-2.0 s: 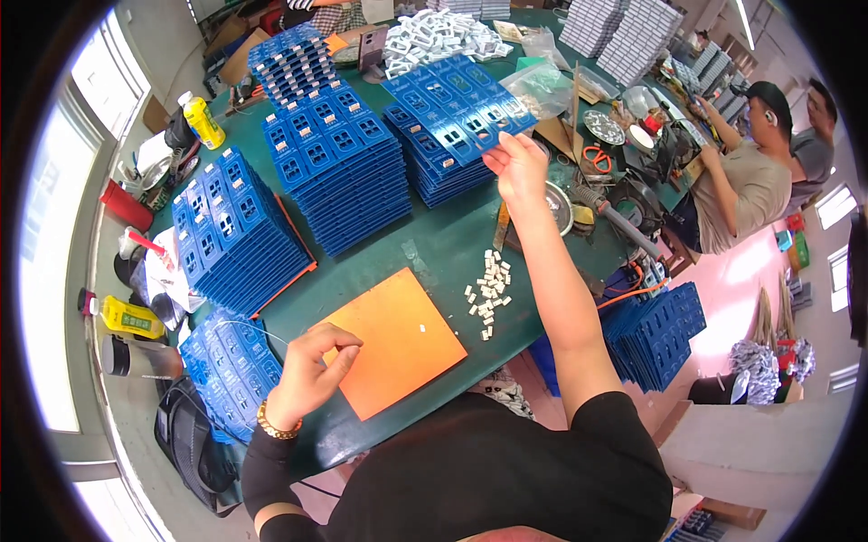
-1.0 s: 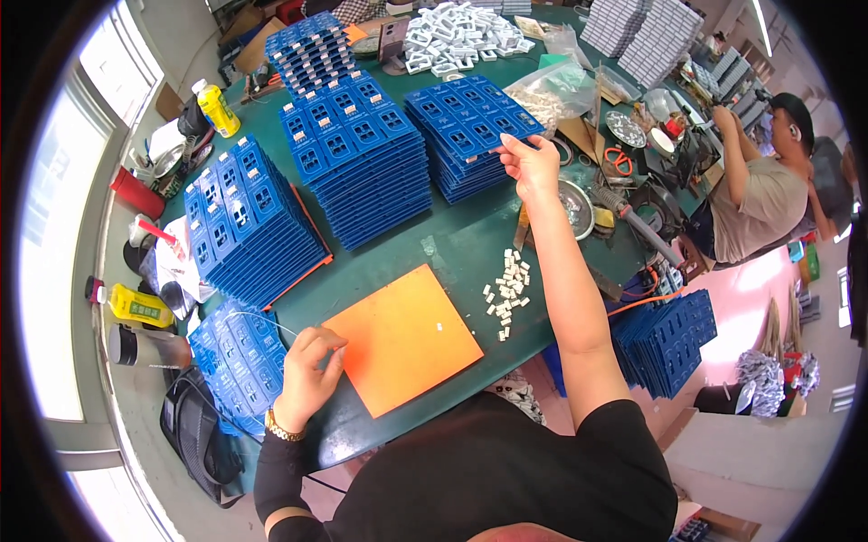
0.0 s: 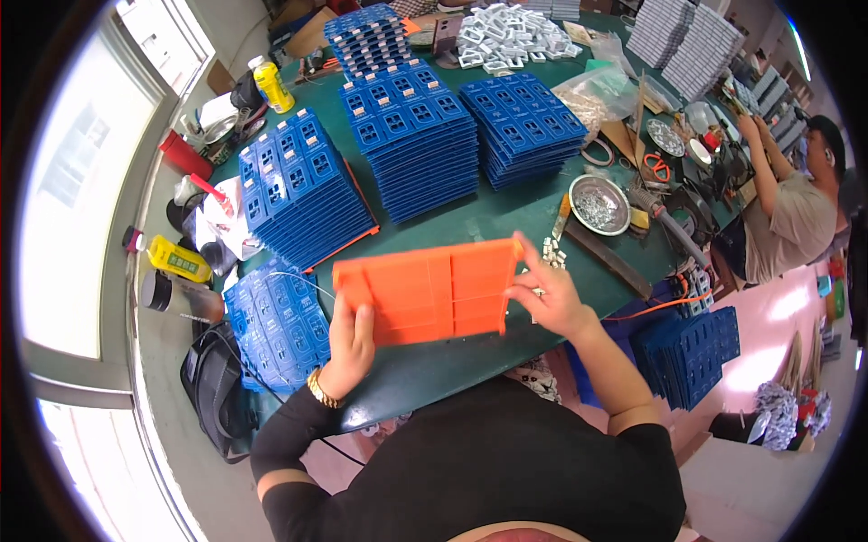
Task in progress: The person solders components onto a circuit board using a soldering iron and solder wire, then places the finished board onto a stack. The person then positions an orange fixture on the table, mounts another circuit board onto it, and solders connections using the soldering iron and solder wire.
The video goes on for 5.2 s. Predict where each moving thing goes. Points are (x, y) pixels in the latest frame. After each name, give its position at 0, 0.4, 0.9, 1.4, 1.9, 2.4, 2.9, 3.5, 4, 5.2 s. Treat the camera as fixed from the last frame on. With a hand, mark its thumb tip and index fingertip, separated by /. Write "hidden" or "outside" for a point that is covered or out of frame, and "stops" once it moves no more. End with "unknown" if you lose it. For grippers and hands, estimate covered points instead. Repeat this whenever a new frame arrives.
orange plastic fixture plate: (427, 291) (403, 98) (397, 86) (400, 97) (402, 102) (404, 98) (398, 82) (407, 168) (422, 371) (414, 293)
blue circuit board panel: (403, 104) hidden hidden hidden hidden hidden hidden (454, 230) (512, 405) (481, 267)
left hand: (363, 301)/(370, 281) (363, 36)/(353, 47) (388, 44)/(375, 52) (391, 54)/(379, 62) (393, 57)/(383, 65) (393, 54)/(380, 64) (382, 42)/(371, 51) (347, 128)/(343, 146) (340, 364)/(358, 358) (338, 305)/(349, 289)
right hand: (512, 291)/(516, 241) (442, 128)/(490, 75) (410, 105)/(454, 77) (411, 115)/(454, 89) (445, 123)/(448, 111) (418, 126)/(425, 116) (395, 92)/(396, 101) (458, 192)/(439, 181) (469, 380)/(454, 363) (449, 288)/(445, 292)

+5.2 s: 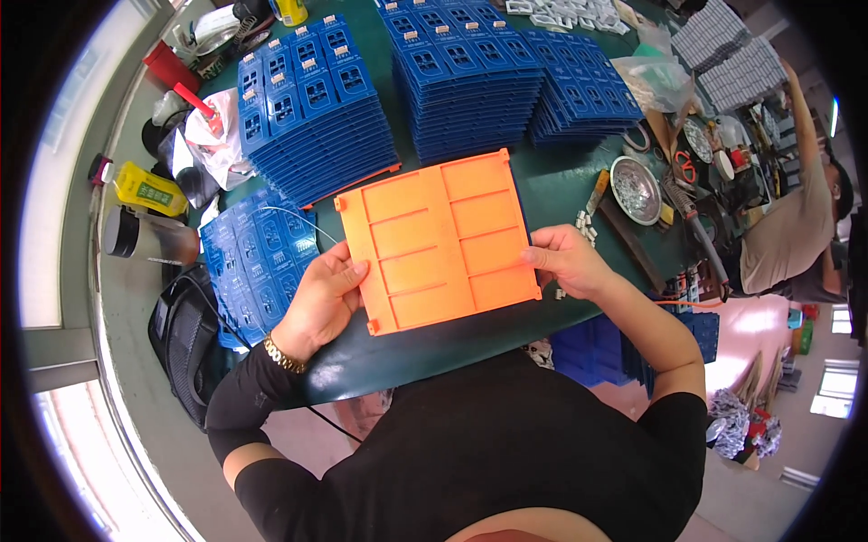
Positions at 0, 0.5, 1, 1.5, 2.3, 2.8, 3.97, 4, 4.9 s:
orange plastic fixture plate: (438, 243) (468, 277) (468, 283) (467, 275) stops
blue circuit board panel: (522, 224) (472, 277) (470, 283) (470, 276) stops
thin silver solder wire: (301, 217) (301, 217) (301, 217) (301, 217) (329, 202) (403, 222) (336, 260) (326, 269) (312, 274)
grey and orange soldering iron: (704, 240) (704, 240) (704, 240) (704, 240) (704, 240) (704, 240) (737, 308) (734, 308) (486, 313)
left hand: (363, 259)/(377, 237) (405, 303)/(419, 296) (394, 330)/(420, 310) (405, 325)/(431, 302) (412, 208)/(416, 203) (543, 262)/(527, 265) (380, 280)/(379, 275) (372, 285)/(370, 281) (351, 280)/(348, 279)
right hand: (519, 252)/(506, 255) (521, 230)/(495, 230) (513, 243)/(483, 238) (461, 298)/(447, 264) (476, 301)/(473, 253) (574, 287)/(586, 224) (732, 278)/(729, 268) (729, 286)/(728, 275) (421, 273)/(410, 259)

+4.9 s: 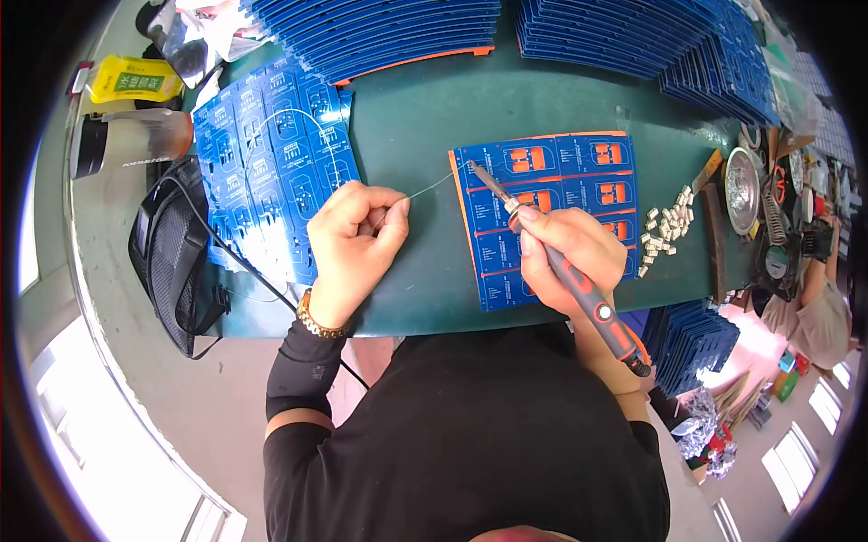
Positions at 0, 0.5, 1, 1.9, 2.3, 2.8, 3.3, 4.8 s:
thin silver solder wire: (335, 173) (340, 177) (341, 182) (354, 175) (362, 180) (377, 188) (387, 202) (415, 231)
grey and orange soldering iron: (570, 276) (564, 275) (557, 284) (568, 314) (562, 317) (561, 321) (561, 329) (564, 362)
left hand: (400, 205)/(397, 205) (410, 206)/(407, 205) (415, 210)/(413, 206) (420, 236)/(418, 240) (425, 236)/(423, 240) (440, 243)/(440, 246) (448, 260)/(447, 263) (484, 296)/(478, 298)
right hand: (529, 228)/(524, 206) (525, 230)/(522, 204) (511, 246)/(509, 214) (532, 285)/(527, 263) (528, 287)/(522, 267) (526, 297)/(525, 273) (527, 313)/(524, 298) (538, 356)/(540, 348)

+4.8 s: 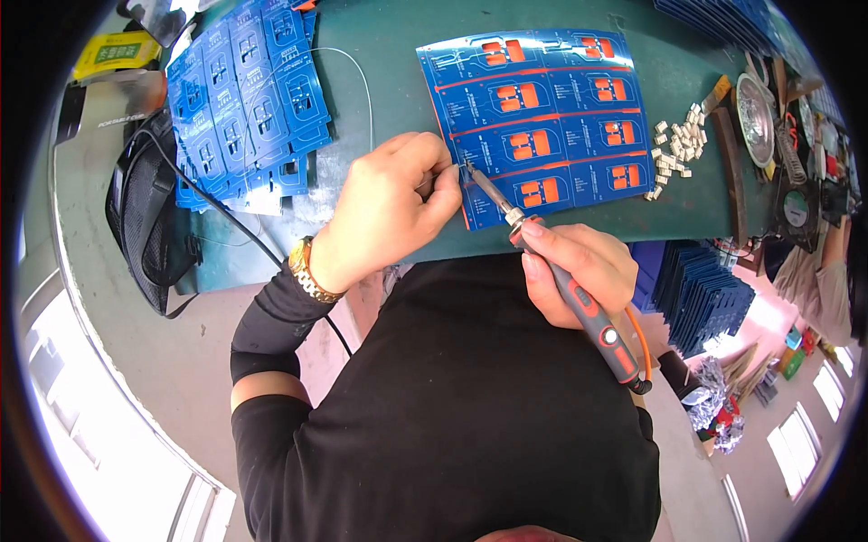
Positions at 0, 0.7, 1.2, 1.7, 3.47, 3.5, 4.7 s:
thin silver solder wire: (370, 119) (381, 149) (380, 154) (395, 168) outside outside outside
grey and orange soldering iron: (570, 287) (585, 316) (573, 329) (576, 341) (708, 85) (705, 83) (690, 75)
left hand: (448, 172)/(440, 173) (446, 214)/(433, 223) (452, 212)/(437, 221) (468, 224)/(454, 233) outside outside (503, 10)/(505, 5)
right hand: (528, 250)/(526, 224) (556, 291)/(558, 274) (543, 296)/(543, 282) (545, 309)/(547, 293) (662, 53)/(667, 26) (659, 52)/(663, 25) (649, 48)/(645, 17)

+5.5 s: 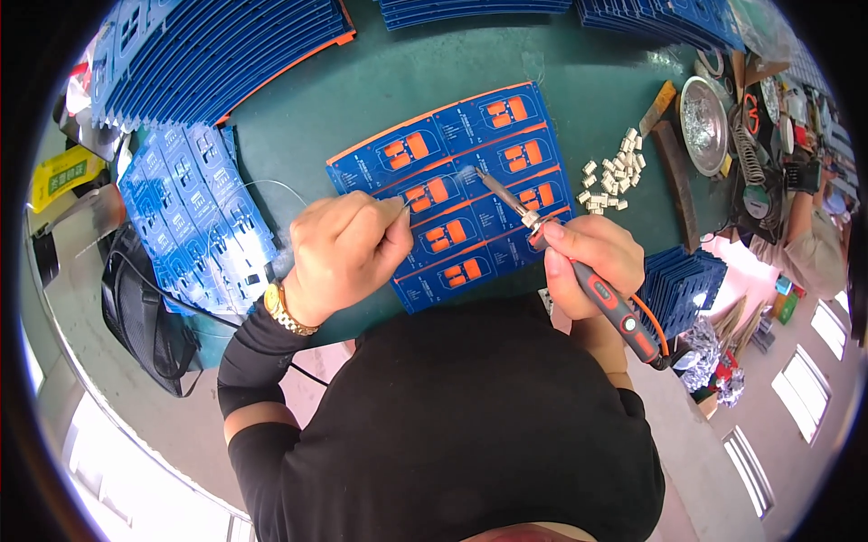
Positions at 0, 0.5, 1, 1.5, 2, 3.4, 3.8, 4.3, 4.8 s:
thin silver solder wire: (294, 192) (302, 196) (311, 194) (312, 202) (313, 219) (354, 253) (365, 262) (370, 267) (384, 287)
grey and orange soldering iron: (580, 272) (569, 271) (567, 270) (572, 293) (583, 311) (588, 351) (593, 360) (595, 365) (605, 374)
left hand: (393, 210)/(391, 215) (403, 215)/(402, 220) (422, 220)/(421, 216) (425, 232)/(427, 225) (431, 245)/(437, 240) (466, 287)/(474, 280) (474, 294)/(480, 290) (478, 297)/(486, 292) (482, 314)/(495, 307)
right hand: (551, 246)/(547, 222) (537, 246)/(533, 222) (540, 248)/(535, 226) (540, 261)/(536, 245) (554, 278)/(553, 263) (563, 319)/(564, 310) (566, 325)/(570, 319) (567, 329)/(574, 326) (582, 345)/(588, 342)

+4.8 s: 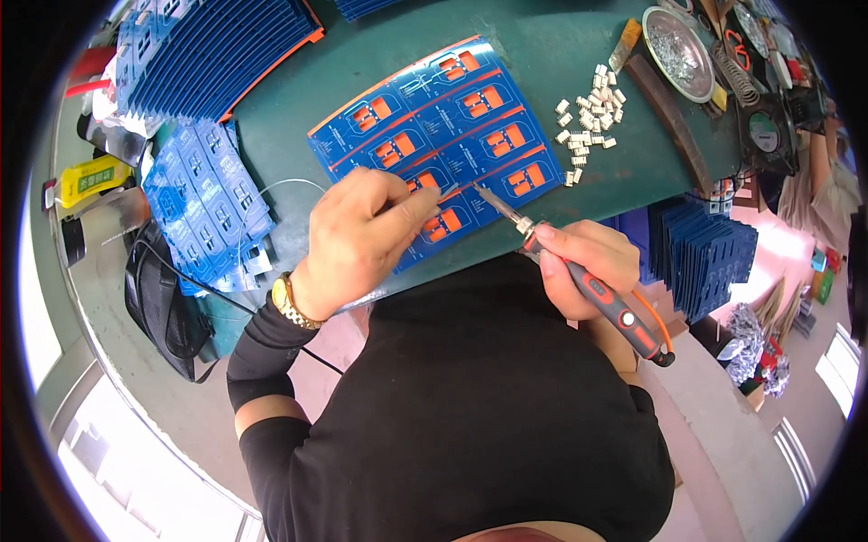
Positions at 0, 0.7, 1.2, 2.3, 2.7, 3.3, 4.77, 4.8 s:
thin silver solder wire: (312, 183) (337, 202) (342, 207) (295, 136) (291, 140) (329, 107) (289, 16) (289, 16)
grey and orange soldering iron: (580, 278) (580, 290) (581, 295) (610, 286) (608, 281) (736, 258) (809, 126) (809, 128)
left hand: (423, 218)/(425, 199) (456, 236)/(462, 224) (464, 236)/(469, 224) (344, 152)/(340, 135) (346, 160)/(341, 141) (313, 123)/(305, 110) (264, 75)/(247, 54) (274, 81)/(255, 57)
right hand: (547, 247)/(539, 227) (548, 261)/(541, 245) (550, 273)/(546, 253) (570, 262)/(567, 243) (570, 263)/(565, 242) (729, 233)/(740, 207) (808, 104)/(809, 98) (808, 104)/(809, 99)

